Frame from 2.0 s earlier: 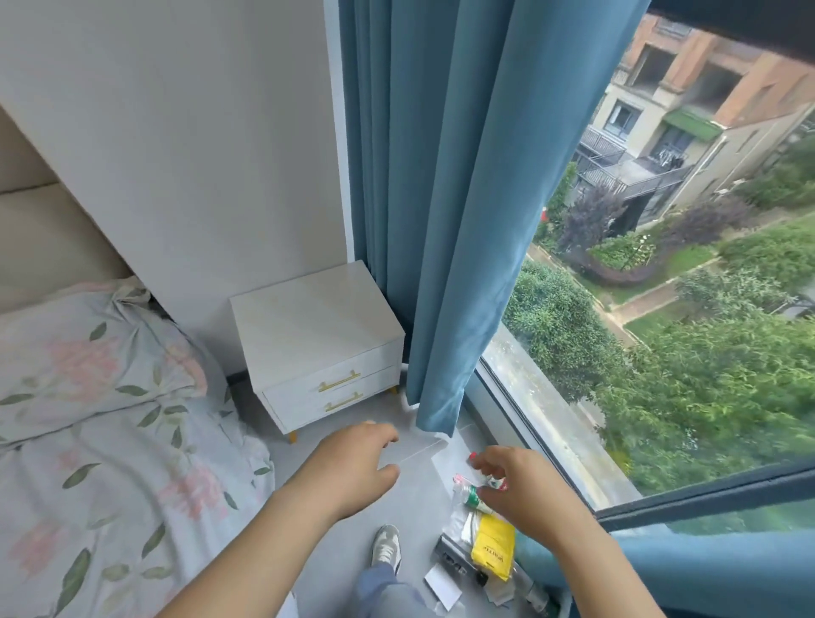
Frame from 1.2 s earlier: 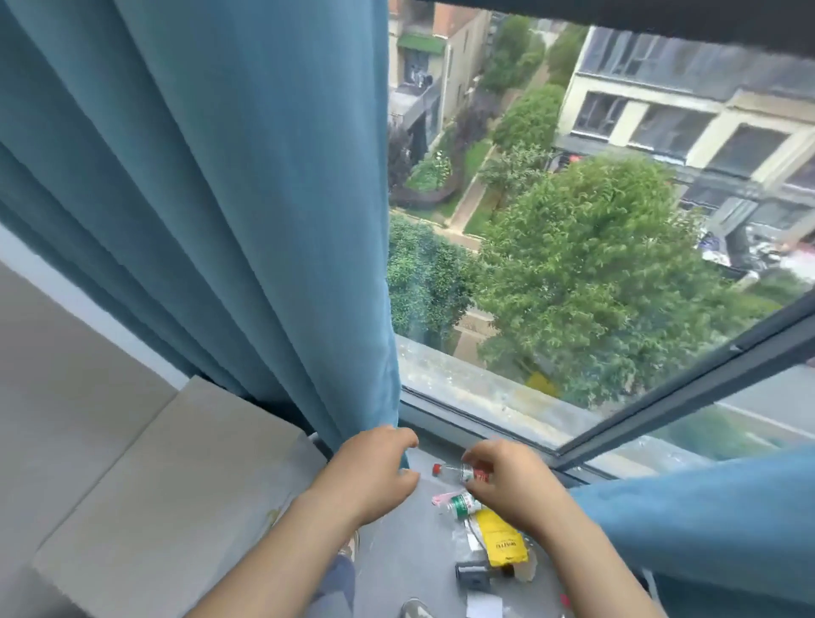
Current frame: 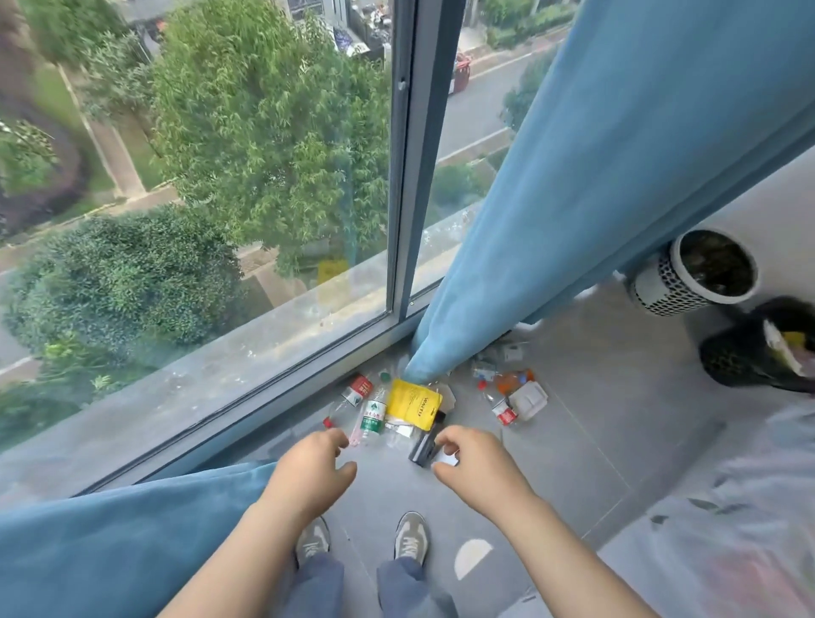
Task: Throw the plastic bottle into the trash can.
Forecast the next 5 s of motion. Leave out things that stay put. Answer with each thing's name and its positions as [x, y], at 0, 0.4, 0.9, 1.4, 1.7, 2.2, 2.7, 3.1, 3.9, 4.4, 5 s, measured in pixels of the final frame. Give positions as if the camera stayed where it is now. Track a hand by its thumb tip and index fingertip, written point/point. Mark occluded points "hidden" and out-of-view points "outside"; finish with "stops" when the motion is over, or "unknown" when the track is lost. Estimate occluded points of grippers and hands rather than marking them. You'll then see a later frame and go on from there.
clear bottle with red label: [352, 396] [352, 396] [352, 396] [352, 396] [352, 396] [353, 403] [350, 408] [359, 381] [538, 413] outside hidden
clear bottle with green label: [374, 412] [374, 412] [374, 412] [374, 412] [377, 411] [382, 413] [392, 425] [418, 416] [730, 541] outside hidden
left hand: [350, 456]/[348, 436] [329, 433]/[324, 420] [330, 425]/[326, 414] [337, 418]/[332, 410] [344, 412]/[335, 403] [351, 419]/[341, 414] [346, 427]/[330, 416] [352, 412]/[338, 394] [503, 533]/[471, 398] unknown
right hand: [441, 463]/[435, 440] [393, 439]/[399, 426] [376, 426]/[387, 417] [367, 419]/[382, 414] [364, 415]/[386, 405] [368, 418]/[388, 410] [375, 430]/[395, 423] [398, 425]/[427, 404] outside unknown

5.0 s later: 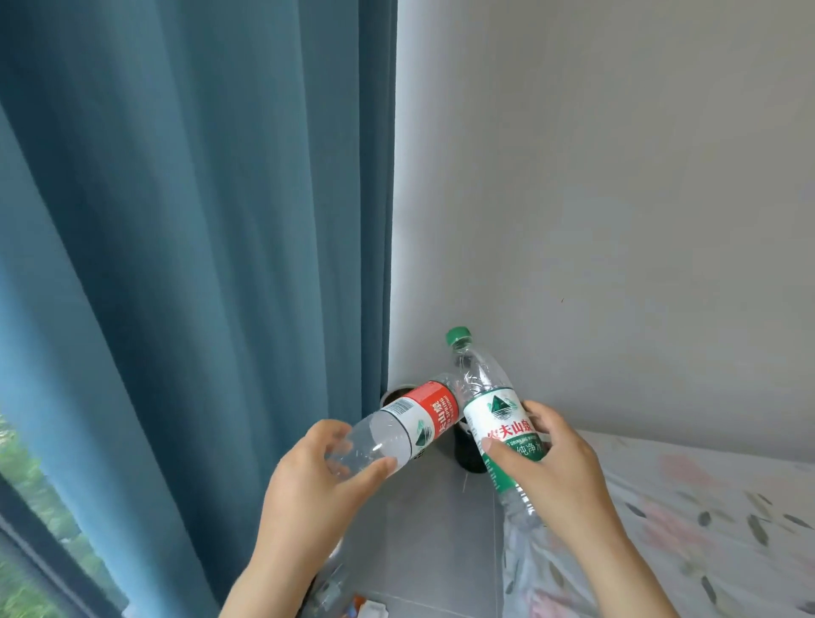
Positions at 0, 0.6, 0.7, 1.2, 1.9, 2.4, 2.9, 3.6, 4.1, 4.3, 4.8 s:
clear bottle with red label: [401, 427] [424, 381] [426, 376] [438, 352] [408, 347] [404, 364] [405, 391] [400, 420] stops
clear bottle with green label: [502, 428] [502, 374] [501, 364] [508, 323] [470, 318] [458, 325] [455, 345] [448, 372] [425, 393] [413, 398] [413, 398]
left hand: [395, 457]/[359, 434] [420, 362]/[397, 343] [426, 352]/[404, 335] [455, 310]/[437, 301] [420, 293]/[409, 285] [418, 295]/[412, 290] [416, 310]/[409, 309] [409, 324]/[405, 327] [398, 324]/[394, 326] [397, 323]/[393, 326] [395, 303]/[392, 305]
right hand: [485, 444]/[510, 404] [483, 363]/[503, 340] [485, 351]/[503, 330] [503, 299]/[516, 283] [461, 278]/[471, 272] [452, 281]/[459, 280] [446, 293]/[451, 294] [437, 312]/[443, 314] [421, 325]/[427, 329] [423, 325]/[427, 328] [420, 305]/[417, 305]

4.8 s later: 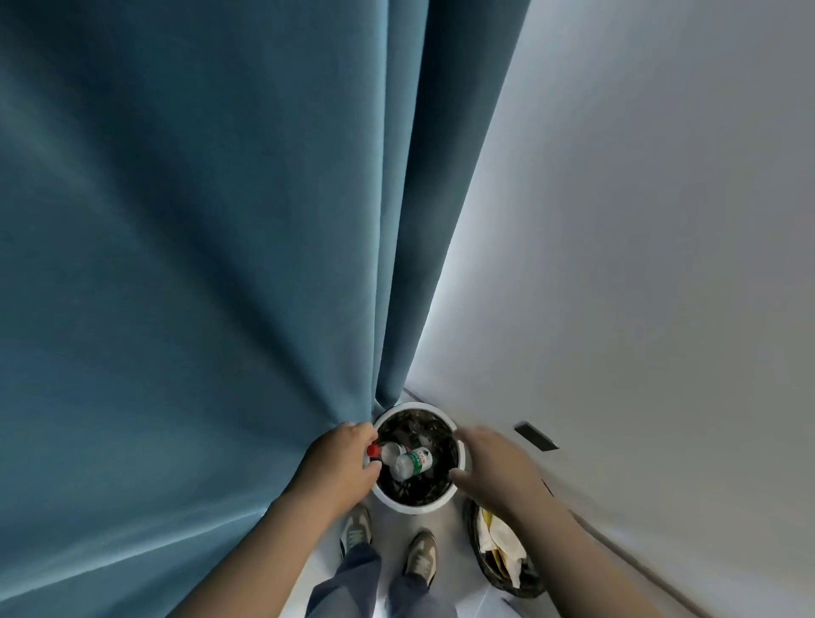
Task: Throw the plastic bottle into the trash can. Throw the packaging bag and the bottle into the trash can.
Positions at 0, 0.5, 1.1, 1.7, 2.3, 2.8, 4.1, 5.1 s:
left hand: [378, 445]/[375, 430] [351, 474]/[341, 446] outside unknown
right hand: [452, 460]/[452, 433] [426, 466]/[407, 429] outside unknown

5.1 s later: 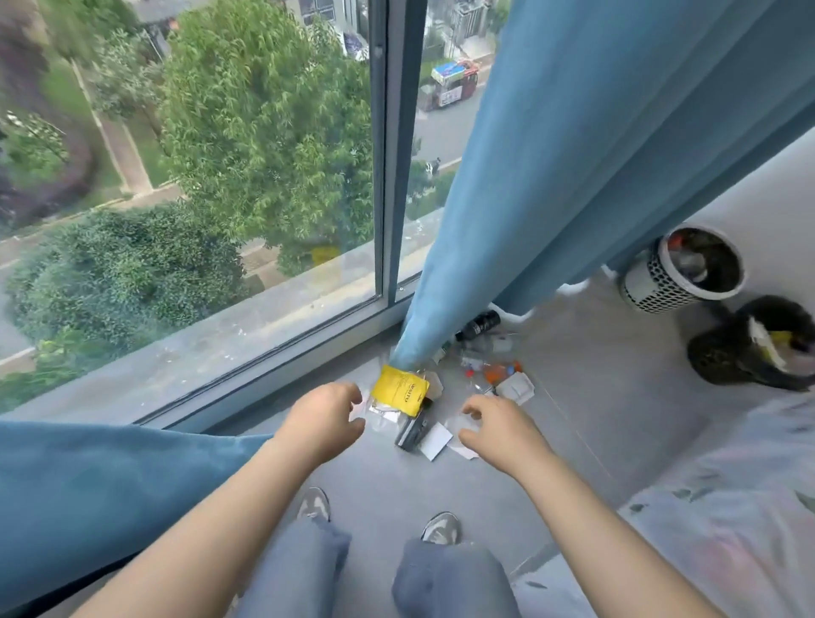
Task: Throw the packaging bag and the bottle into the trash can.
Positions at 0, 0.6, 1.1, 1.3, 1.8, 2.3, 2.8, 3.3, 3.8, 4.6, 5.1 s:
yellow and clear packaging bags: [400, 390] [400, 390] [400, 390] [400, 390] [397, 391] [391, 398] [378, 403] [370, 409] [365, 415] [354, 420] [357, 422]
left hand: [361, 409]/[360, 390] [362, 394]/[360, 386] [366, 395]/[363, 387] [362, 401]/[361, 393] [361, 402]/[359, 394] [352, 404]/[339, 393] [365, 397]/[341, 393] [372, 399]/[347, 386] [366, 405]/[352, 399] [358, 411]/[350, 406] [363, 412]/[355, 407]
right hand: [466, 427]/[460, 408] [417, 399]/[416, 385] [405, 397]/[405, 387] [407, 405]/[408, 391] [398, 398]/[407, 375] [397, 395]/[401, 392] [395, 389]/[405, 368] [382, 404]/[394, 381] [386, 409]/[391, 389] [392, 422]/[416, 393] [401, 420]/[422, 391]

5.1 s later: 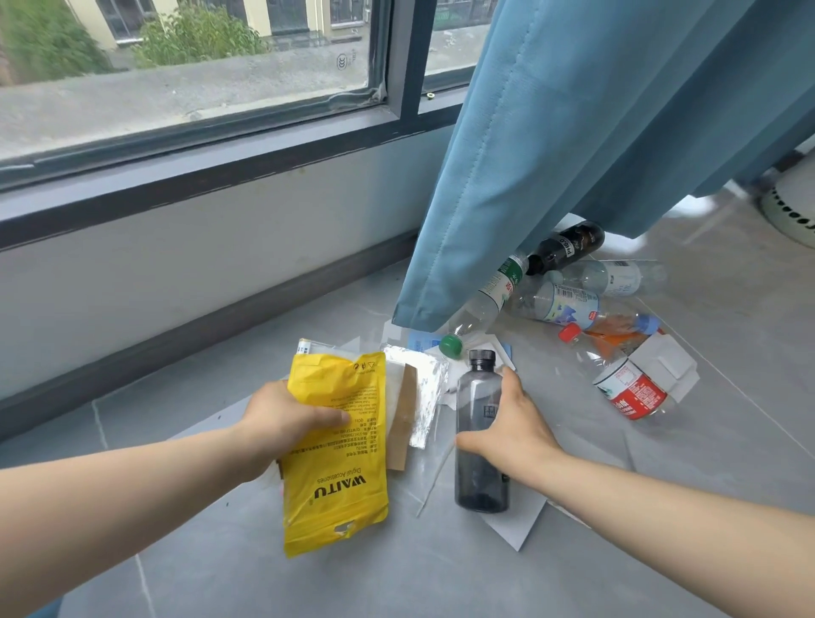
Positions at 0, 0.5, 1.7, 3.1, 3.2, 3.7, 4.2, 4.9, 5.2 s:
yellow and clear packaging bags: [335, 449] [422, 398] hidden hidden hidden hidden hidden outside outside
dark translucent bottle with black cap: [483, 433] [602, 335] hidden hidden hidden hidden hidden outside outside
left hand: [356, 414]/[333, 404] [453, 360]/[434, 344] unknown
right hand: [458, 436]/[500, 363] [595, 341]/[684, 239] unknown

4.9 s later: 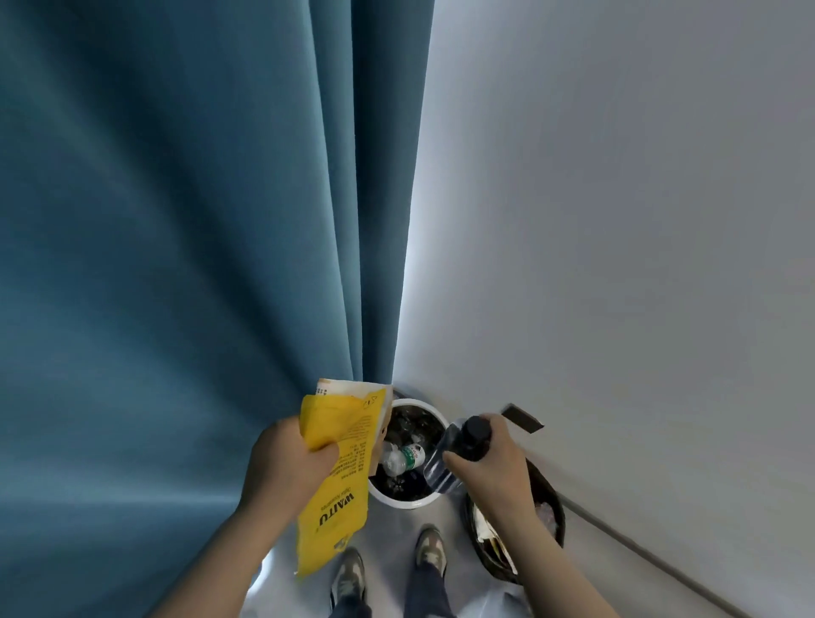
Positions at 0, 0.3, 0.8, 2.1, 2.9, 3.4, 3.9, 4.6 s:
yellow and clear packaging bags: [340, 471] [363, 458] [379, 464] [539, 525] [533, 504] [528, 492] [520, 491] [524, 500]
dark translucent bottle with black cap: [458, 454] [450, 435] hidden hidden hidden hidden hidden hidden
left hand: [329, 438]/[314, 458] [351, 435]/[342, 445] [372, 446]/[369, 451] [523, 499]/[516, 496] [501, 498]/[495, 499] [514, 499]/[508, 484] [504, 511]/[504, 495] [505, 510]/[503, 495]
right hand: [450, 460]/[469, 430] [441, 442]/[461, 421] [425, 474]/[438, 453] [561, 530]/[567, 526] [543, 526]/[551, 529] [547, 542]/[550, 539] [534, 514]/[535, 485] [532, 532]/[536, 510]

